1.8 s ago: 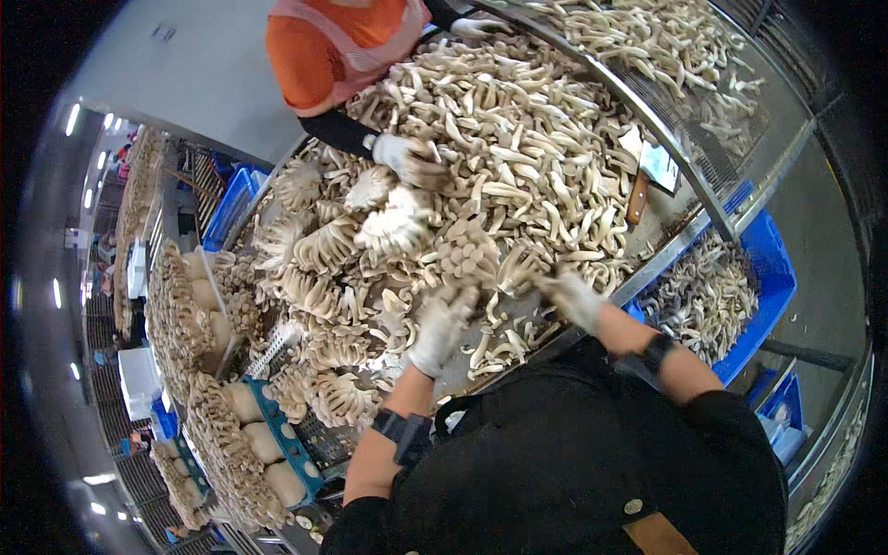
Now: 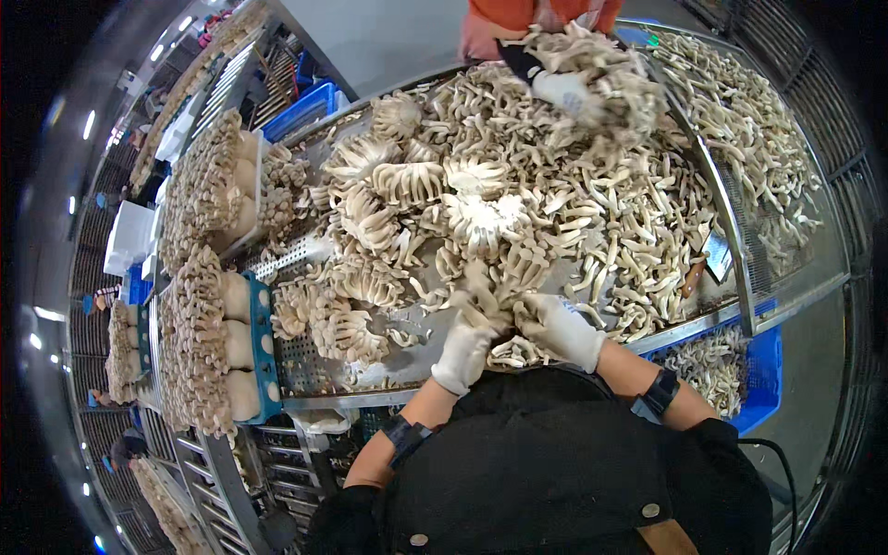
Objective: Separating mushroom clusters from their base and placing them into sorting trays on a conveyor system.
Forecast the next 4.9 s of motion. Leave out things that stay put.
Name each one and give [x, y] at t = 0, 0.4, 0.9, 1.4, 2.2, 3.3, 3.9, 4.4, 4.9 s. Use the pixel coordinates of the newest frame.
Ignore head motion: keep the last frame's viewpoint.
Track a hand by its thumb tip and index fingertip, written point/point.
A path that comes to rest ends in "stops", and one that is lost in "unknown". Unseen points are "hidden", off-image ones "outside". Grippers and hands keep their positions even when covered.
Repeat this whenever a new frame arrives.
brown-capped mushroom cluster: [484, 294] [503, 316] [491, 302] hidden hidden hidden hidden hidden hidden
small fan-shaped mushroom cluster: [524, 266] [524, 266] [524, 266] [539, 255] [518, 319] hidden hidden hidden hidden
long-stemmed mushroom cluster: hidden hidden hidden hidden [564, 274] [560, 290] [548, 273] [486, 288] [460, 285]
left hand: [491, 322]/[494, 299] [500, 341]/[506, 314] [510, 331]/[503, 307] [538, 276]/[518, 247] [520, 340]/[526, 316] [506, 334]/[478, 291] [544, 289]/[547, 274] [488, 305]/[499, 294] [464, 297]/[481, 289]
right hand: [514, 333]/[514, 305] [510, 323]/[503, 299] [524, 328]/[515, 308] [556, 268]/[564, 247] [520, 322]/[518, 303] [558, 296]/[573, 259] [557, 292]/[576, 255] [514, 296]/[510, 270] [495, 306]/[494, 277]

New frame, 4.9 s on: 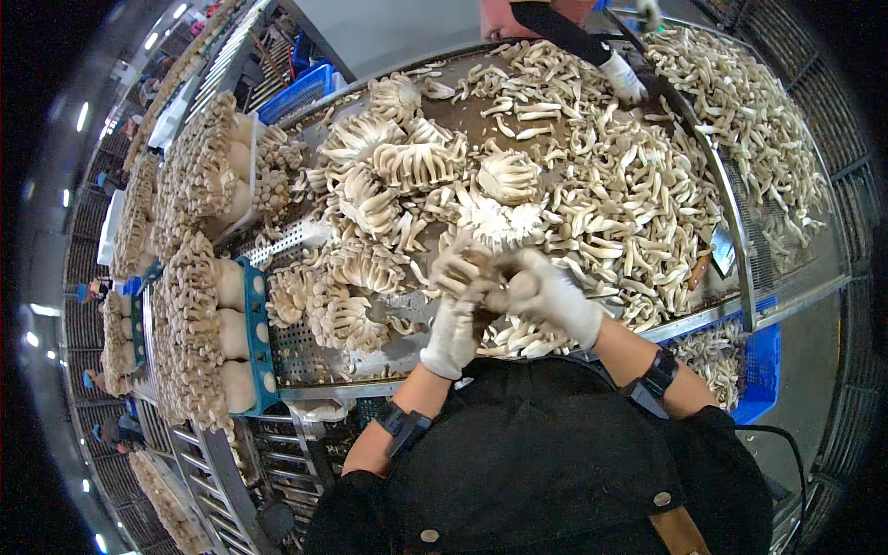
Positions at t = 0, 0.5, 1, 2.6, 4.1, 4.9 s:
long-stemmed mushroom cluster: [468, 272] [462, 276] [490, 276] hidden hidden hidden
left hand: [471, 284]/[489, 276] [460, 289]/[478, 270] [490, 312]/[490, 288] [477, 263]/[453, 244] [510, 307]/[517, 283] [479, 261]/[468, 231]
right hand: [503, 295]/[503, 264] [666, 331]/[668, 311] [515, 280]/[516, 252] [542, 261]/[532, 217] [550, 335]/[540, 319] [519, 242]/[518, 216]

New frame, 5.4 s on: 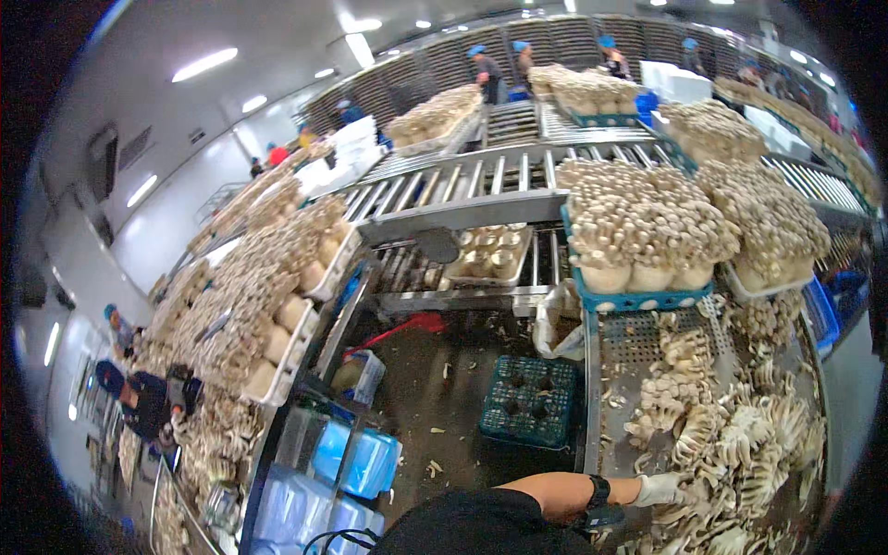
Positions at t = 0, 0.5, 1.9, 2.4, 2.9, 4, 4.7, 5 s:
large white-based mushroom cluster: hidden hidden [686, 500] [736, 518] [743, 510] [753, 521] outside [752, 546]
left hand: [687, 498]/[694, 483] [652, 516]/[683, 480] [624, 513]/[656, 480] [660, 519]/[709, 457] [692, 487]/[707, 474] [696, 492]/[715, 489] [681, 524]/[719, 497] [685, 522]/[718, 498]
right hand: [665, 544]/[695, 526] [669, 519]/[689, 490] [636, 514]/[666, 495] [677, 522]/[697, 503] [685, 527]/[698, 519] [683, 527]/[701, 516] [701, 528]/[728, 518] [703, 530]/[720, 518]

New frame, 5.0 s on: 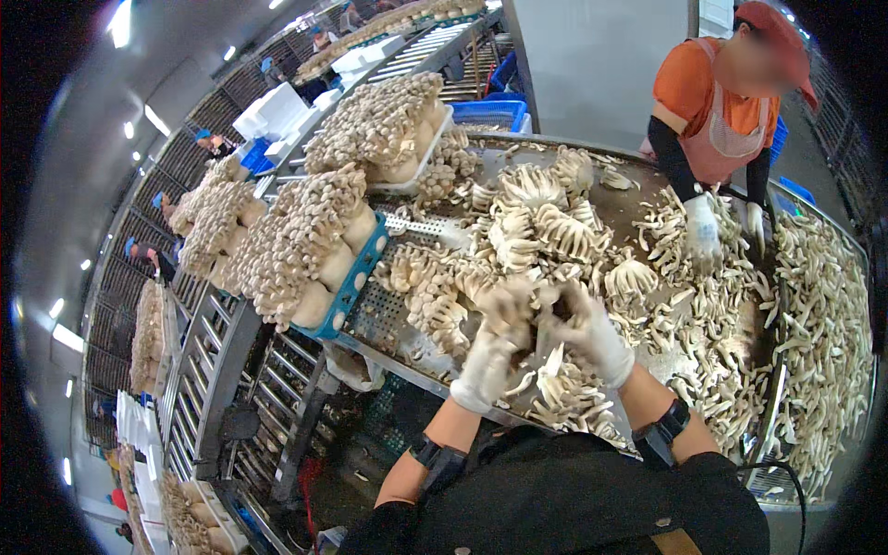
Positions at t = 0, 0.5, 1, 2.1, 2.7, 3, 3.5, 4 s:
large white-based mushroom cluster: [508, 305] [467, 312] [536, 326] hidden hidden hidden hidden hidden
small beige mushroom cluster: hidden hidden hidden [584, 281] [586, 311] [538, 305] [524, 327] [519, 324]
left hand: [524, 341]/[523, 298] [505, 337]/[504, 311] [536, 357]/[545, 323] [513, 316]/[506, 296] [548, 366]/[559, 371] [522, 308]/[534, 293] [501, 332]/[523, 314] [531, 347]/[536, 322]
right hand: [542, 325]/[546, 299] [539, 323]/[541, 301] [538, 341]/[535, 316] [576, 297]/[605, 258] [577, 312]/[583, 293] [553, 342]/[565, 298] [537, 344]/[544, 325] [548, 351]/[556, 328]

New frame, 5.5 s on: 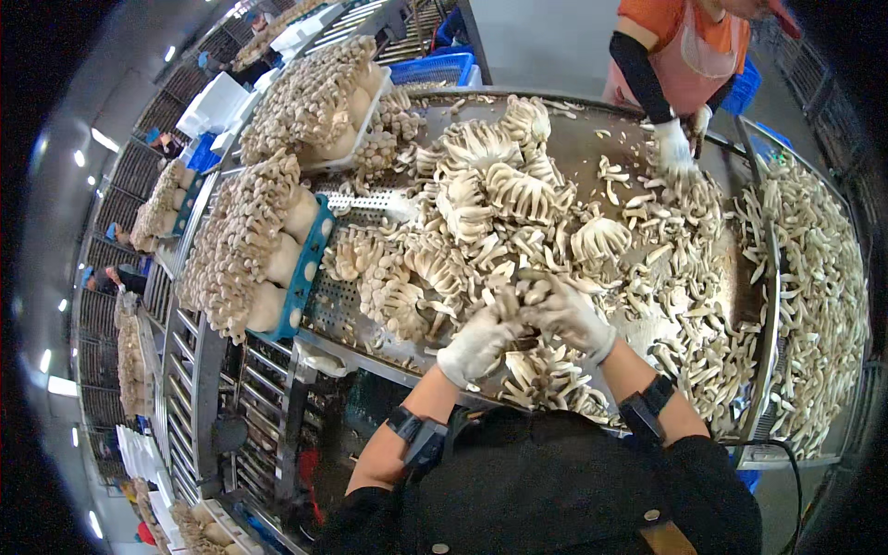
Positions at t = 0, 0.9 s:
left hand: [518, 329]/[522, 305] [538, 335]/[510, 286]
right hand: [533, 322]/[524, 278] [554, 283]/[563, 249]

